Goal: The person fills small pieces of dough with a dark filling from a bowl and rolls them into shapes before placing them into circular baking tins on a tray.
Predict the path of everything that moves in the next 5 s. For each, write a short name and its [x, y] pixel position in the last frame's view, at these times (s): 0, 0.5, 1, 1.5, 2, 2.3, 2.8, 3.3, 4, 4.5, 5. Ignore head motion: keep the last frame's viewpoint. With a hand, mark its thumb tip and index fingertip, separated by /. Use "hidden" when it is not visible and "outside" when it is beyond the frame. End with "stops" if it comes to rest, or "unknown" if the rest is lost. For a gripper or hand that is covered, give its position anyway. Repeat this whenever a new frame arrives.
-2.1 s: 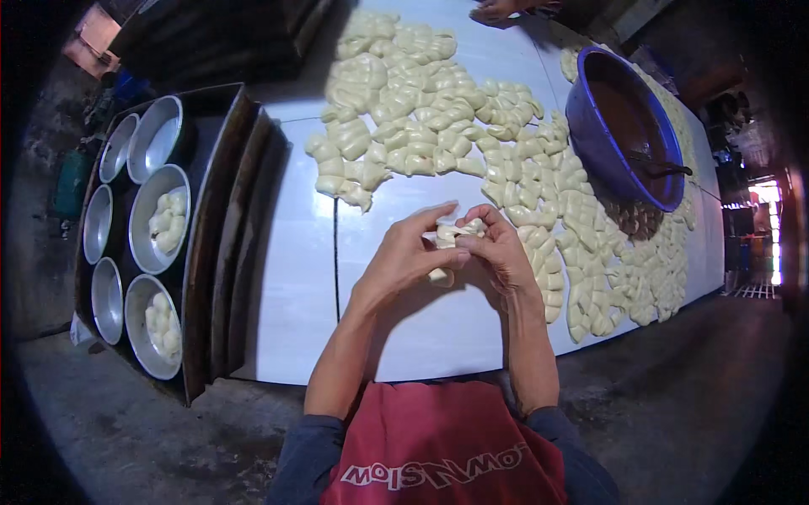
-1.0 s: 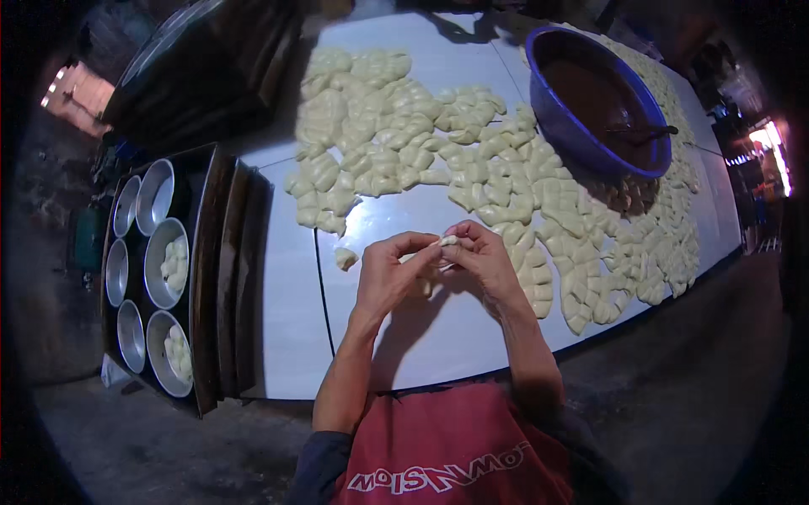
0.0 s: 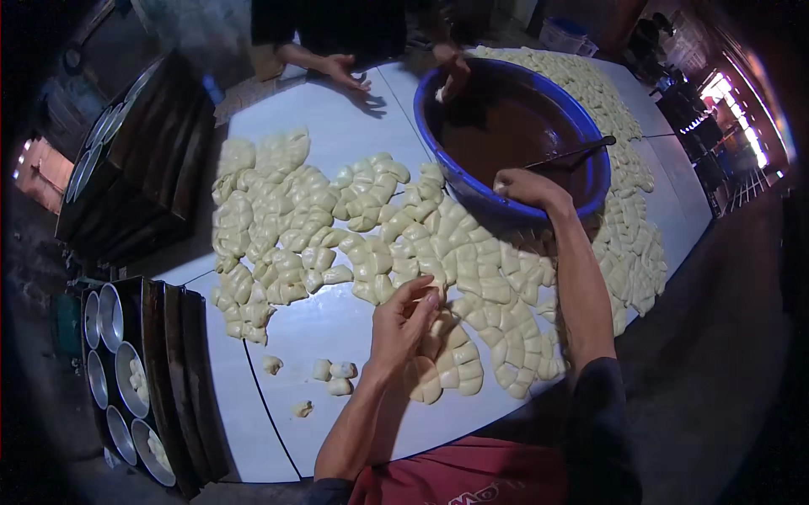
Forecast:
dough piece: [502, 192] [481, 214] [368, 310] [335, 333] [342, 345] [324, 355] [349, 368] hidden hidden hidden hidden
dough piece: [272, 365] [272, 365] [272, 365] [272, 365] [272, 365] [272, 365] [272, 365] [288, 368] [320, 398] [326, 392] [334, 368]
left hand: [435, 296]/[431, 277] [442, 285]/[446, 271] [351, 314]/[359, 304] [325, 316]/[333, 305] [341, 350]/[344, 331] [309, 339]/[326, 337] [325, 375]/[325, 369] [277, 370]/[283, 361] [309, 406]/[305, 397] [318, 406]/[308, 382] [334, 403]/[298, 365]
right hand: [501, 180]/[503, 181] [483, 179]/[478, 186] [369, 331]/[371, 294] [341, 348]/[336, 324] [339, 328]/[346, 322] [333, 359]/[331, 346] [345, 351]/[345, 341] [284, 376]/[278, 355] [312, 403]/[317, 395] [316, 400]/[321, 391] [344, 373]/[337, 355]

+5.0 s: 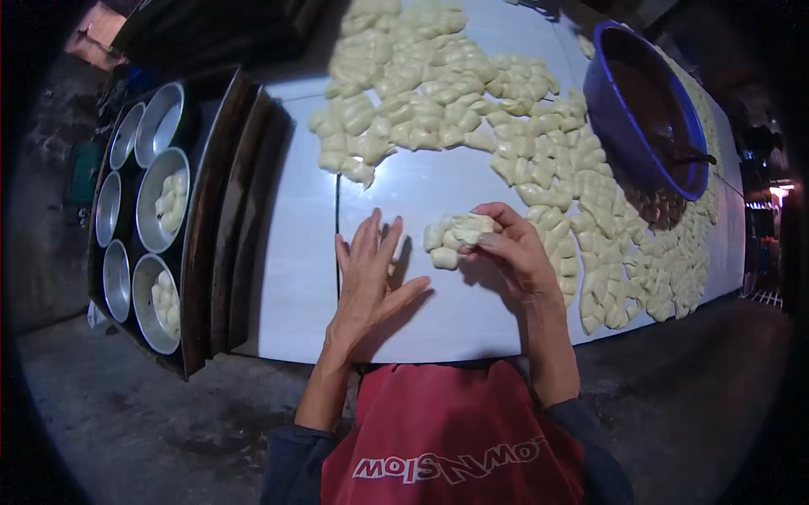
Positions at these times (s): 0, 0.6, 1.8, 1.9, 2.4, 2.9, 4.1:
dough piece: [471, 229] [588, 212] [644, 154] [615, 179] [524, 191] [502, 212] [473, 238]
left hand: [427, 277]/[402, 220] [610, 222]/[592, 162] [611, 187]/[609, 184] [596, 171]/[606, 178] [519, 195]/[510, 180] [501, 214]/[500, 201] [419, 245]/[401, 218]
right hand: [483, 237]/[475, 216] [585, 213]/[585, 190] [652, 125]/[645, 129] [631, 147]/[624, 147] [524, 212]/[526, 191] [507, 230]/[509, 209] [479, 217]/[475, 189]

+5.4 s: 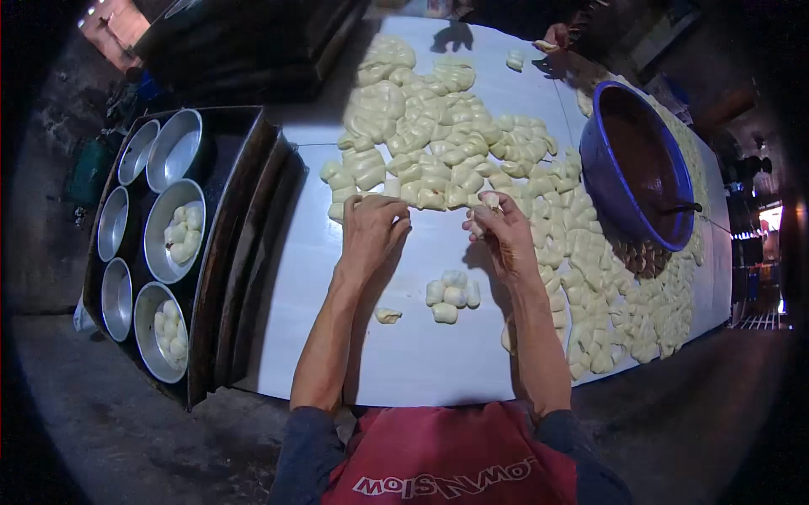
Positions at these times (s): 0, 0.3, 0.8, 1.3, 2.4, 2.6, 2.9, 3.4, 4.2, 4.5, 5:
dough piece: [487, 202] [488, 245] [522, 264] [590, 274] [573, 249] [529, 266] [501, 267] [491, 283] [473, 340] [470, 308] hidden
left hand: [417, 229]/[411, 214] [485, 257]/[478, 236] [508, 250]/[507, 245] [606, 290]/[593, 240] [556, 247]/[566, 248] [505, 258]/[511, 256] [495, 271]/[492, 257] [491, 269]/[491, 262] [467, 331]/[473, 326] [449, 327]/[422, 285] [465, 303]/[456, 270]
right hand: [479, 209]/[480, 196] [489, 244]/[483, 230] [526, 269]/[525, 255] [608, 260]/[597, 249] [588, 232]/[580, 220] [538, 281]/[537, 248] [504, 285]/[507, 261] [491, 298]/[493, 275] [473, 343]/[480, 328] [473, 309]/[489, 296] [471, 291]/[471, 270]

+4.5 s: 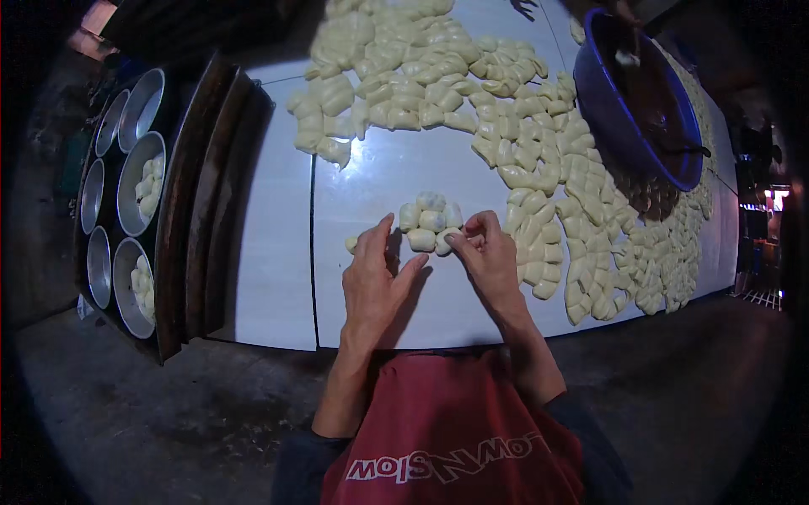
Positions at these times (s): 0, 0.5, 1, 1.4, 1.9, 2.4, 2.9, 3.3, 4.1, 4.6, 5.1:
cluster of filled dough balls: [430, 222] [433, 219] [113, 250] [119, 259] [102, 270] stops
dough piece: hidden hidden hidden hidden [306, 158] [340, 157] [448, 212] [490, 228] [600, 188] [624, 135] [580, 177]
left hand: [421, 261]/[389, 214] [438, 233]/[427, 197] [140, 263]/[111, 229] [131, 275]/[116, 257] [181, 404]/[150, 361] [321, 146]/[323, 134] [453, 227]/[444, 188] [486, 223]/[484, 218] [612, 210]/[598, 181] [545, 204]/[541, 196] [563, 167]/[572, 173]
right hand: [450, 240]/[468, 225] [444, 219]/[445, 196] [124, 232]/[129, 207] [114, 240]/[120, 231] [314, 90]/[331, 83] [363, 165]/[363, 158] [470, 210]/[457, 188] [501, 226]/[495, 209] [636, 168]/[627, 164] [622, 132]/[618, 133] [601, 152]/[593, 148]

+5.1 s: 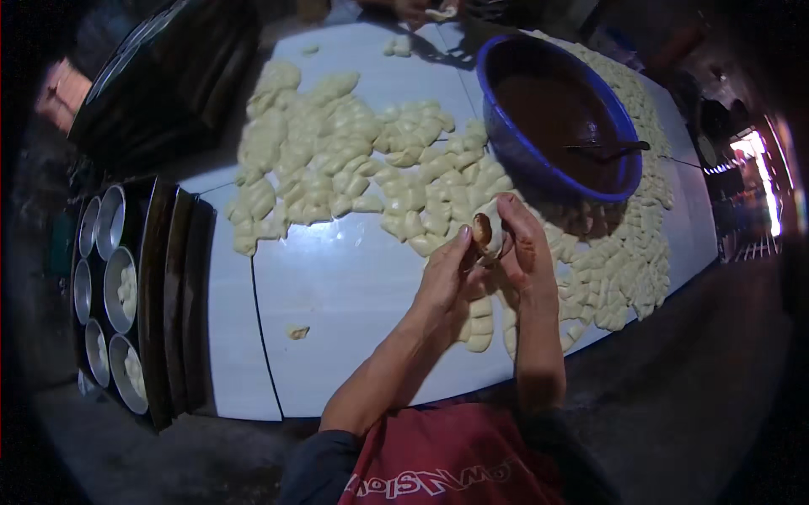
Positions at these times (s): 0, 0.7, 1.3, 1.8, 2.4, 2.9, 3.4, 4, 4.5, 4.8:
dough piece: [488, 231] [371, 271] [361, 304] [356, 325] stops
dough piece: hidden hidden hidden [361, 207] [364, 205] [379, 296] [337, 321] [333, 356] [360, 313] [413, 292]
left hand: [465, 228]/[484, 227] [365, 276]/[366, 266] [354, 303]/[362, 290] [345, 308]/[358, 306] [346, 318]/[336, 297] [374, 295]/[374, 282] [305, 333]/[297, 317] [308, 339]/[300, 320] [353, 318]/[348, 288] [404, 296]/[368, 235]
right hand: [506, 199]/[497, 197] [375, 283]/[374, 270] [359, 313]/[365, 295] [355, 325]/[361, 310] [372, 212]/[367, 191] [386, 298]/[383, 283] [351, 300]/[342, 304] [335, 346]/[333, 345] [369, 302]/[365, 293] [410, 294]/[412, 276]

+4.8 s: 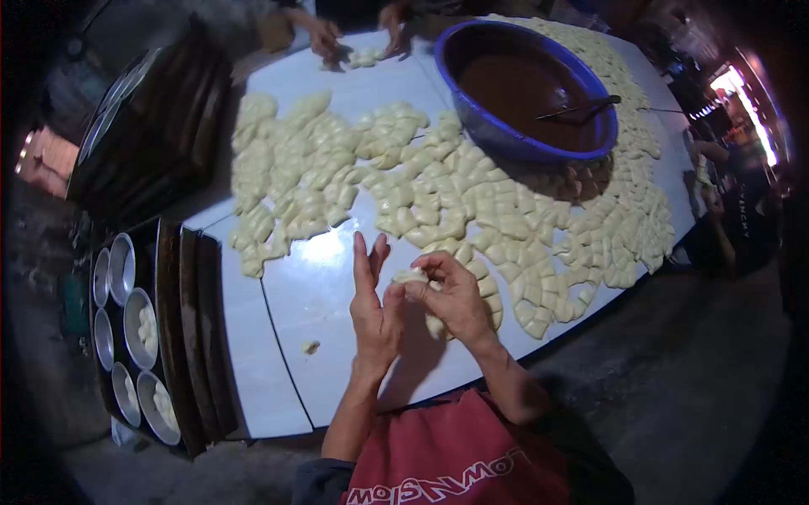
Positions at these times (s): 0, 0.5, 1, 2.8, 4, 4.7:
dough piece: [411, 278] [519, 132] [518, 119] [336, 307] hidden [355, 304]
dough piece: hidden hidden hidden hidden [376, 261] [475, 240]
left hand: [402, 283]/[361, 233] [481, 246]/[458, 211] [449, 250]/[449, 237] [330, 293]/[337, 282] [371, 268]/[367, 250] [493, 241]/[459, 189]
right hand: [411, 283]/[411, 265] [526, 113]/[522, 117] [508, 99]/[507, 105] [343, 298]/[344, 289] [382, 259]/[373, 233] [472, 235]/[472, 228]

